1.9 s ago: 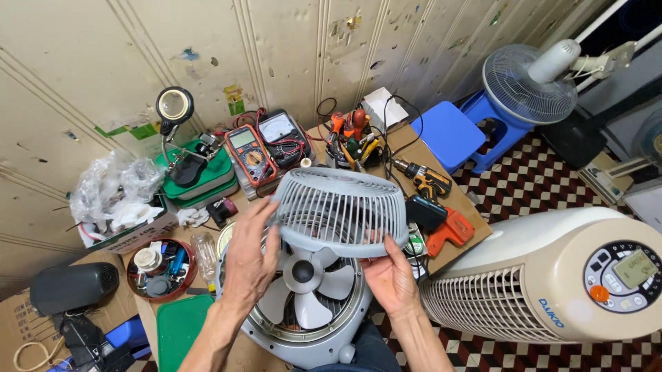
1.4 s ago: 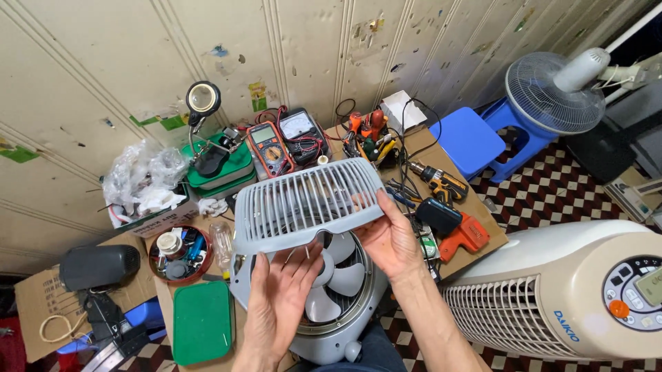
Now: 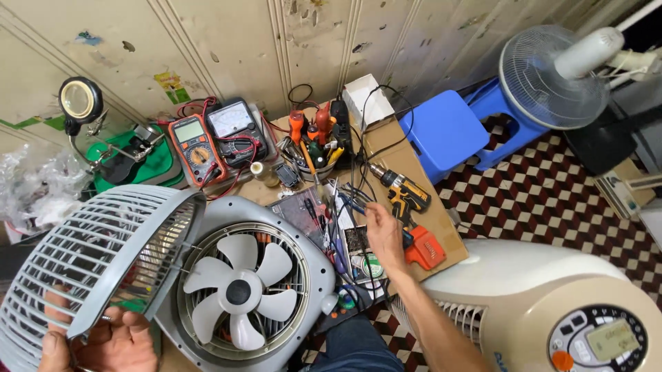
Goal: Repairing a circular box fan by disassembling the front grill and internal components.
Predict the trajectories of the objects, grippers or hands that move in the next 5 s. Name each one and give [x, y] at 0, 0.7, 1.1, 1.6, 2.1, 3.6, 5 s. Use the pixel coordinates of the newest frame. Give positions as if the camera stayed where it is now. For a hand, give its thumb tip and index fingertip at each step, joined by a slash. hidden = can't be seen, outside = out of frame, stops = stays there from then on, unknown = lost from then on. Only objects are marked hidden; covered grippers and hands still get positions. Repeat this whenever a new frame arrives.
grey plastic fan grille: [98, 263] [147, 288] [132, 289] [94, 329] [83, 315] outside outside
red-handled needle-nose pliers: [322, 220] [322, 220] [318, 215] [330, 207] [292, 299] [210, 283] [215, 290]
left hand: [51, 334]/[62, 303] [119, 327]/[120, 300] [116, 317]/[122, 285] [77, 332]/[100, 289] [11, 341]/[69, 284] [31, 366]/[61, 300] outside/[53, 316]
right hand: [367, 215]/[364, 210] [364, 204]/[366, 199] [319, 231]/[326, 230] [326, 209]/[333, 208] [273, 310]/[267, 286] [193, 325]/[196, 287] [200, 331]/[200, 308]

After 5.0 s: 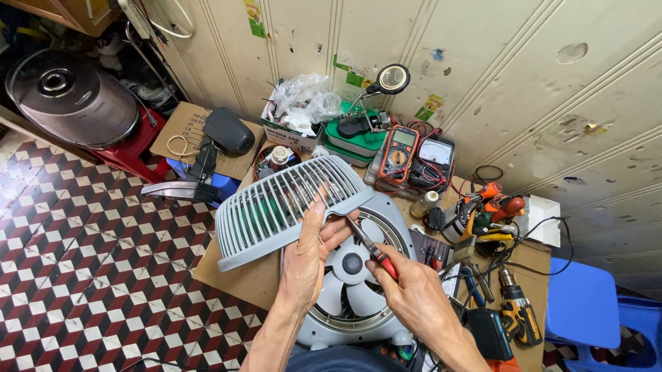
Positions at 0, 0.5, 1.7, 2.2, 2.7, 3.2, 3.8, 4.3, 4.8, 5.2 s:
grey plastic fan grille: [292, 209] [288, 202] [293, 216] [322, 215] [273, 202] [300, 211] [274, 216] [304, 206] [325, 217] [327, 216]
red-handled needle-nose pliers: [375, 252] [383, 255] [395, 251] [370, 267] [389, 251] [365, 268] [386, 244] [373, 234] [426, 234] [410, 216]
left hand: [314, 207]/[329, 184] [316, 208]/[335, 196] [320, 216]/[340, 202] [309, 220]/[338, 209] [332, 222]/[344, 216] [313, 219]/[338, 208] [322, 214]/[335, 201] [305, 200]/[329, 190] [263, 187]/[285, 181] [261, 187]/[283, 180]
right hand: [371, 267]/[373, 254] [383, 270]/[381, 252] [400, 266]/[390, 240] [355, 287]/[353, 275] [402, 267]/[409, 253] [349, 279]/[351, 282] [400, 252]/[412, 243] [378, 253]/[381, 241] [408, 242]/[408, 229] [391, 227]/[393, 229]

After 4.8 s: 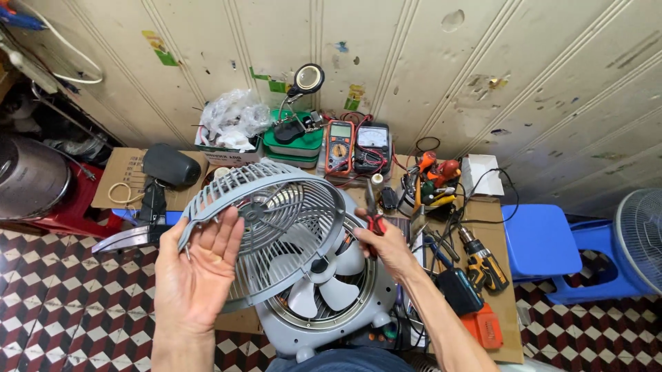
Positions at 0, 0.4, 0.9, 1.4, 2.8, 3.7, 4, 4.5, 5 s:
grey plastic fan grille: [267, 227] [269, 225] [245, 219] [261, 201] [305, 204] [317, 221] [303, 227] [275, 275] [271, 283]
red-handled needle-nose pliers: [373, 215] [356, 202] [346, 223] [389, 236] [391, 203] [384, 214] [366, 231] [324, 257] [328, 257]
left hand: [185, 217]/[209, 204] [184, 217]/[206, 203] [268, 254]/[276, 225] [258, 239]/[256, 209] [264, 253]/[276, 234] [329, 305]/[333, 310] [318, 253]/[313, 219] [274, 267]/[280, 248] [251, 274]/[259, 266]
right hand: [358, 228]/[358, 214] [340, 217]/[343, 219] [332, 237]/[333, 232] [359, 242]/[361, 231] [368, 198]/[368, 192] [362, 219]/[362, 205] [337, 238]/[343, 224] [312, 257]/[304, 249] [317, 257]/[306, 253]

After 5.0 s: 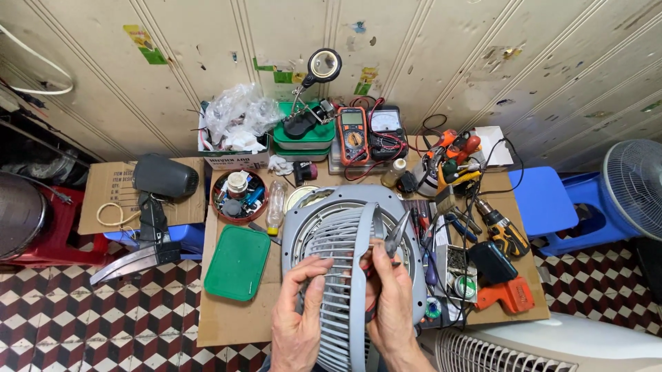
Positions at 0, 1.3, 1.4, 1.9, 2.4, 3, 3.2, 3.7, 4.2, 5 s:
grey plastic fan grille: [339, 286] [350, 289] [350, 289] [347, 290] [348, 290] [346, 282] [329, 289] [218, 235] [329, 259] [352, 232]
red-handled needle-nose pliers: [390, 250] [401, 261] [401, 258] [395, 259] [389, 262] [319, 277] [320, 288] [455, 305] [410, 259] [418, 218]
left hand: [320, 281]/[324, 271] [377, 314]/[358, 239] [379, 316]/[360, 239] [351, 268]/[355, 252] [342, 265]/[350, 254] [300, 265]/[298, 228] [291, 281]/[280, 234] [142, 263]/[135, 234] [272, 272]/[259, 236] [380, 327]/[366, 288]
right hand: [380, 253]/[364, 250] [384, 263]/[383, 257] [384, 263]/[381, 261] [384, 262]/[374, 268] [383, 261]/[366, 260] [303, 280]/[296, 274] [310, 294]/[299, 281] [446, 289]/[440, 292] [393, 259]/[391, 251] [393, 221]/[388, 212]

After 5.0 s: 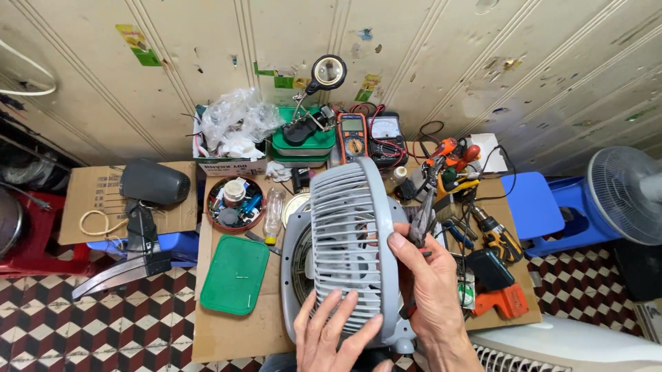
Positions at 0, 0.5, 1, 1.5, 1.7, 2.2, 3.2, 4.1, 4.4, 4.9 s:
grey plastic fan grille: [352, 250] [343, 274] [341, 281] [363, 275] [352, 275] [344, 275] [346, 286] [331, 277] [321, 233] [294, 218]
red-handled needle-nose pliers: [419, 236] [433, 255] [432, 288] [444, 287] [377, 345] [302, 355] outside [319, 369] [472, 274] [440, 239]
left hand: [383, 350]/[369, 311] [376, 281]/[350, 226] [399, 309]/[387, 249] [337, 237]/[326, 211] [330, 253]/[310, 221] [280, 271]/[276, 241] [285, 237]/[284, 230] [270, 273]/[267, 270] [257, 260]/[261, 257] [238, 280]/[239, 268]
right hand: [395, 239]/[388, 228] [423, 255]/[412, 245] [431, 268]/[421, 257] [422, 303]/[411, 288] [361, 340]/[363, 318] [316, 362]/[310, 340] outside/[324, 367] [337, 371]/[329, 350] [455, 279]/[454, 275] [439, 250]/[446, 239]

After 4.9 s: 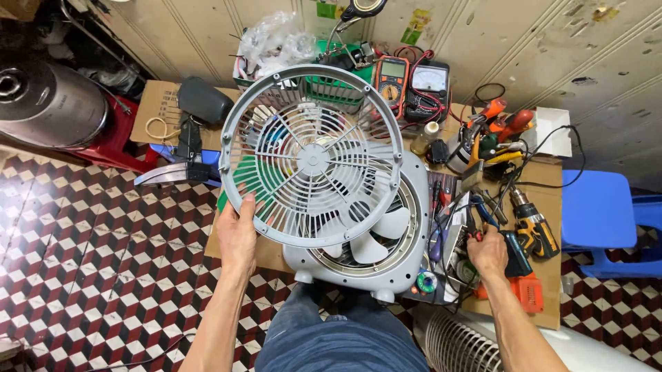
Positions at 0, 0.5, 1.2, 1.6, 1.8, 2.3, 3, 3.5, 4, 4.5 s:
grey plastic fan grille: [311, 157] [333, 196] [376, 183] [456, 157] [543, 136] [418, 220] [370, 214] [358, 208] [325, 203] [346, 190]
red-handled needle-nose pliers: [474, 227] [473, 247] stops
left hand: [249, 197]/[254, 190] [268, 235]/[269, 224] [291, 229]/[278, 209] [336, 121]/[342, 58] [398, 94]/[395, 4] [324, 203]/[331, 186] [306, 164]/[318, 158] [312, 142]/[322, 143] [388, 160]/[399, 156] [283, 106]/[297, 98]
right hand: [468, 238]/[482, 229] [444, 206]/[426, 198] [481, 202]/[445, 196] [513, 200]/[482, 191] [527, 204]/[499, 192] [513, 235]/[501, 217] [437, 260]/[443, 244] [437, 270]/[426, 256] [419, 220]/[416, 208] [391, 232]/[386, 230]

